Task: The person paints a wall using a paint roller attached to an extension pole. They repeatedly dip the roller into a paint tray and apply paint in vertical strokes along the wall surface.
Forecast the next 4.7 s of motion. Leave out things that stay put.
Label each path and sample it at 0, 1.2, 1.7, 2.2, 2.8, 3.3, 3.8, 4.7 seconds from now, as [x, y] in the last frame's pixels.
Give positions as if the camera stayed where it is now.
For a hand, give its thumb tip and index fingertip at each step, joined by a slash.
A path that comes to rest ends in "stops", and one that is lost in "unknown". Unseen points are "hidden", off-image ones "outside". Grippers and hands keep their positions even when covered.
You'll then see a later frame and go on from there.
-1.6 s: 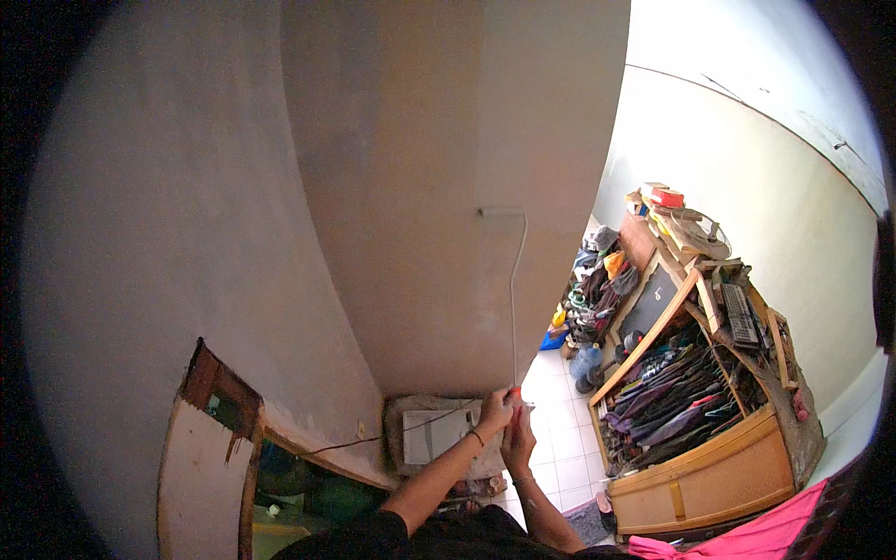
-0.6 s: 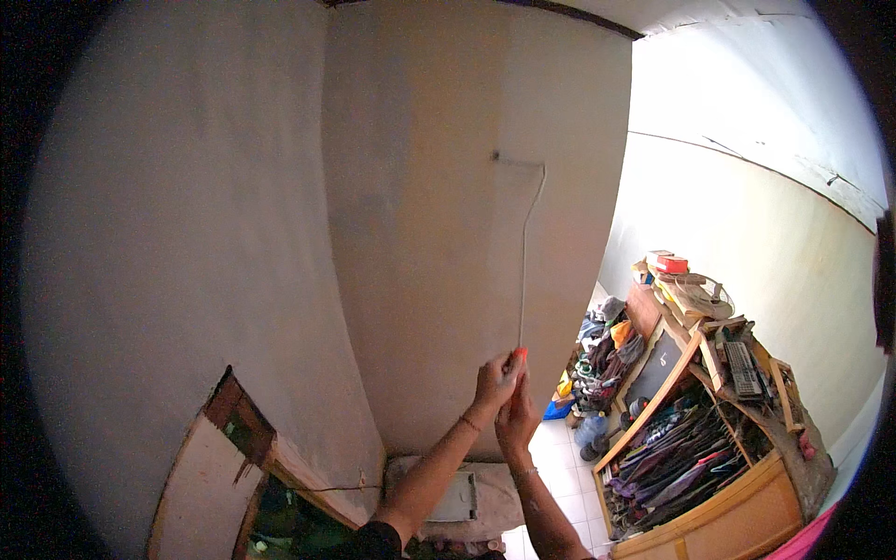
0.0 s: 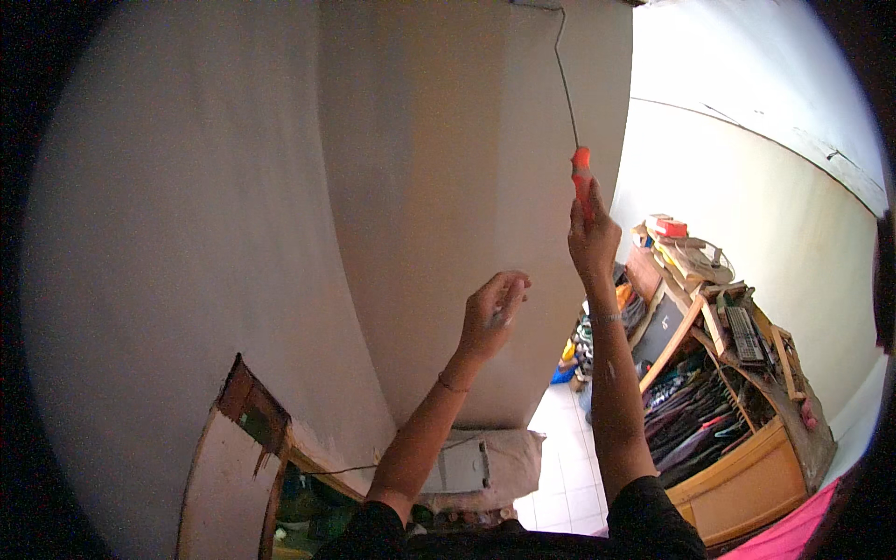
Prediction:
long-handled paint roller with orange grip: [568, 95] [552, 287] [600, 323] [585, 370] [562, 317] [595, 188] [616, 274] [614, 236]
left hand: [521, 279]/[525, 280] [482, 428]/[488, 429] [526, 472]/[525, 466] [528, 512]/[527, 507] [466, 503]/[467, 502] [474, 490]/[471, 494] [487, 486]/[487, 483] [480, 484]/[478, 477]
right hand: [576, 202]/[594, 180] [545, 407]/[556, 394] [566, 468]/[574, 471] [566, 487]/[572, 494] [559, 425]/[568, 426] [592, 303]/[602, 294] [601, 390]/[611, 382] [616, 341]/[627, 325]

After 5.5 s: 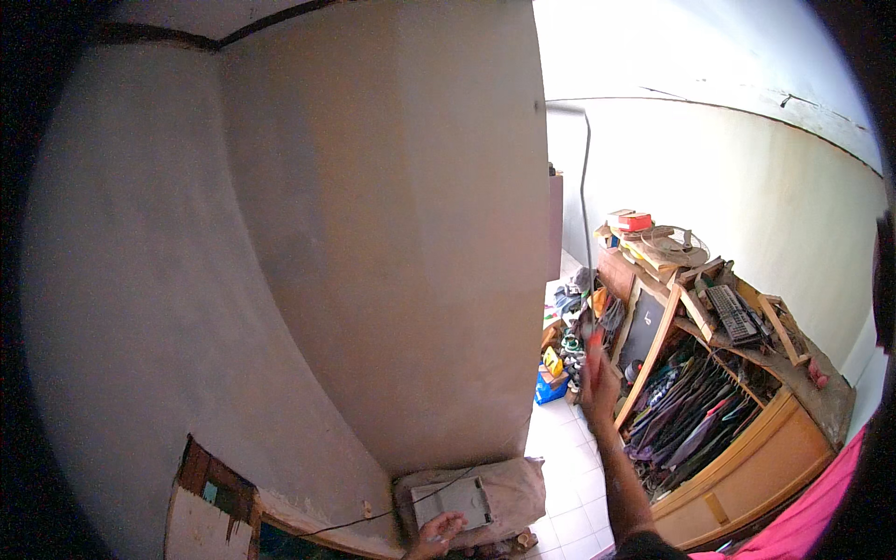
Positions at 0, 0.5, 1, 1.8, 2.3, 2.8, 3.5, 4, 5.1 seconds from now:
long-handled paint roller with orange grip: [587, 231] [549, 340] [561, 125] [592, 439] [530, 506] [456, 508] [452, 504] stops
left hand: [458, 523]/[455, 515] [462, 523]/[461, 514] [455, 513]/[457, 505] [480, 549]/[480, 545] outside outside outside outside outside
right hand: [584, 364]/[596, 345] [561, 446]/[571, 434] [590, 231]/[597, 225] [598, 550]/[607, 552] [598, 536]/[605, 531] [508, 511]/[514, 504] [497, 503]/[500, 498] [493, 505]/[495, 500] [485, 507]/[487, 506]

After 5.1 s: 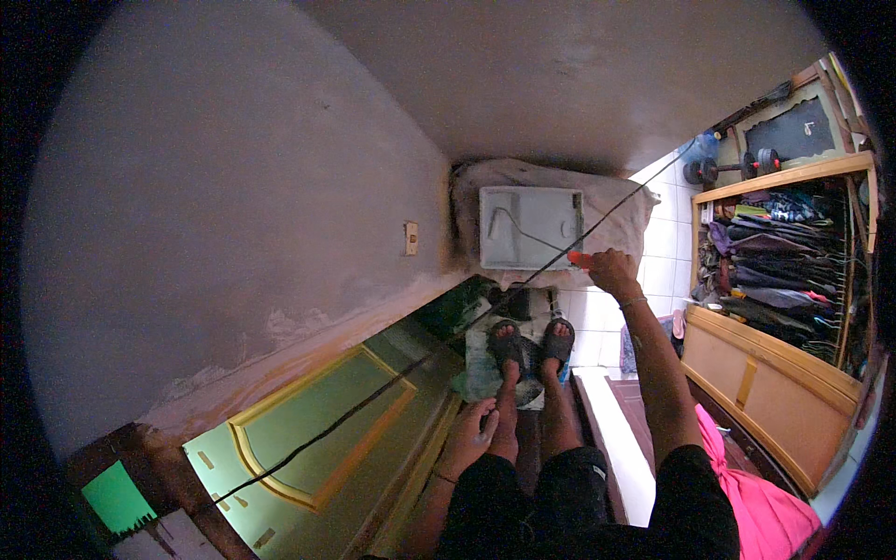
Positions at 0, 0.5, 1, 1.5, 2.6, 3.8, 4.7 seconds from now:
long-handled paint roller with orange grip: [536, 239] [544, 244] [553, 265] [524, 283] [559, 263] [550, 261] [628, 353]
left hand: [496, 416]/[491, 403] [497, 419]/[492, 407] [498, 419]/[493, 406] [503, 423]/[499, 410] [499, 425]/[496, 413] [509, 425]/[507, 414] [614, 433]/[616, 414]
right hand: [593, 267]/[595, 265] [601, 298]/[607, 292] [580, 330]/[594, 334] [558, 347]/[564, 328] [603, 338]/[610, 324] [560, 343]/[578, 327] [639, 445]/[653, 425]

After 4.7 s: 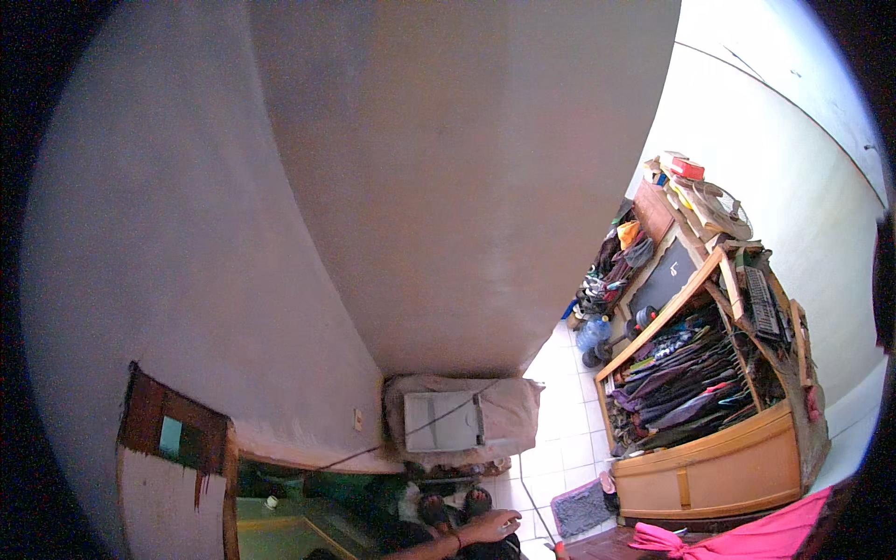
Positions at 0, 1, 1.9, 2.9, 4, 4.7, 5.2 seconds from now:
long-handled paint roller with orange grip: [522, 483] [518, 114] [480, 87] [481, 132] [479, 289] [474, 239] [477, 154]
left hand: [518, 526]/[519, 517] [534, 320]/[506, 270] [487, 234]/[481, 218] [485, 274]/[480, 260] [485, 393]/[485, 381] [476, 363]/[461, 352] [476, 306]/[450, 289]
right hand: [557, 544]/[564, 527] [487, 368]/[532, 326] [465, 296]/[494, 250] [463, 329]/[494, 290] [472, 427]/[491, 403] [452, 405]/[487, 374] [437, 348]/[477, 308]

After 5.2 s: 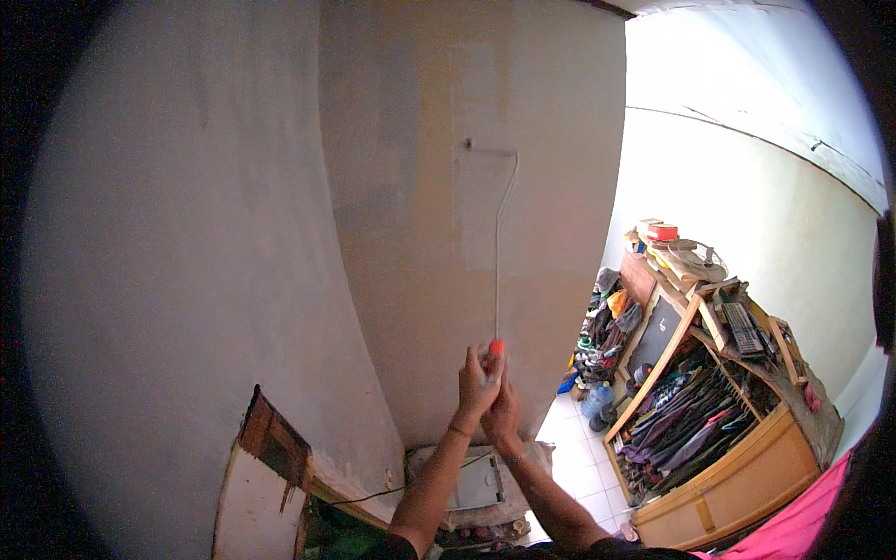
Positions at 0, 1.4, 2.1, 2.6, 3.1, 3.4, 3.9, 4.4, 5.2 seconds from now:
long-handled paint roller with orange grip: [497, 252] [526, 85] [529, 86] [503, 240] [491, 345] [489, 245] [487, 151] [494, 243] [500, 92]
left hand: [503, 355]/[482, 347] [511, 340]/[502, 320] [512, 349]/[504, 328] [489, 381]/[485, 369] [494, 414]/[489, 404] [480, 414]/[475, 402] [473, 412]/[470, 399] [487, 411]/[484, 399] [476, 412]/[473, 399]
right hand: [476, 388]/[504, 357] [533, 188]/[553, 167] [541, 187]/[561, 162] [504, 376]/[525, 347] [496, 458]/[510, 436] [483, 379]/[502, 350] [489, 280]/[510, 247] [490, 375]/[510, 347] [506, 202]/[524, 177]

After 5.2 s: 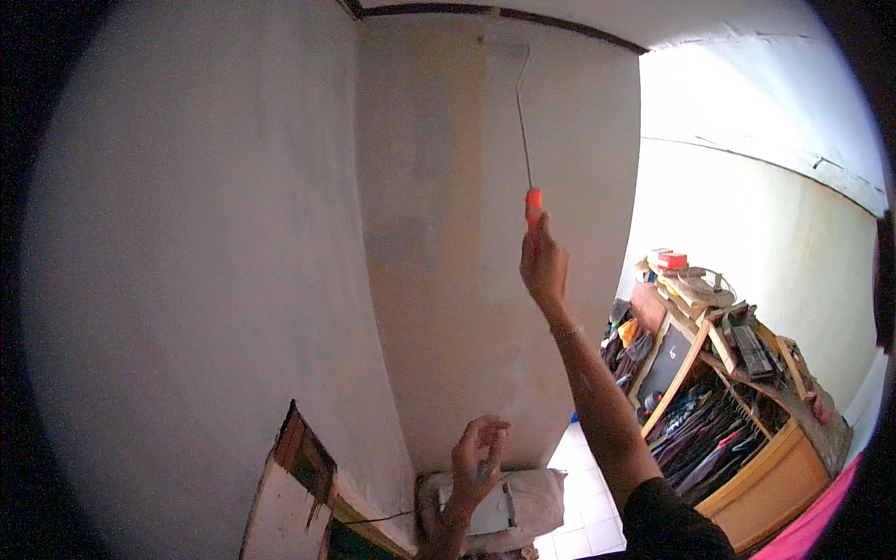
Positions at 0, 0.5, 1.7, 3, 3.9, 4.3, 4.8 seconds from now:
long-handled paint roller with orange grip: [524, 133] [512, 231] [494, 375] [499, 375] [514, 394] [507, 376] [517, 264]
left hand: [501, 432]/[497, 421] [509, 433]/[506, 424] [502, 460]/[497, 457] [507, 461]/[502, 462] [519, 473]/[514, 474] [516, 464]/[511, 463] [523, 364]/[520, 361]
right hand: [528, 237]/[545, 213] [514, 357]/[533, 329] [486, 483]/[511, 460] [492, 481]/[508, 461] [504, 491]/[518, 475] [506, 477]/[517, 459] [515, 390]/[540, 359]

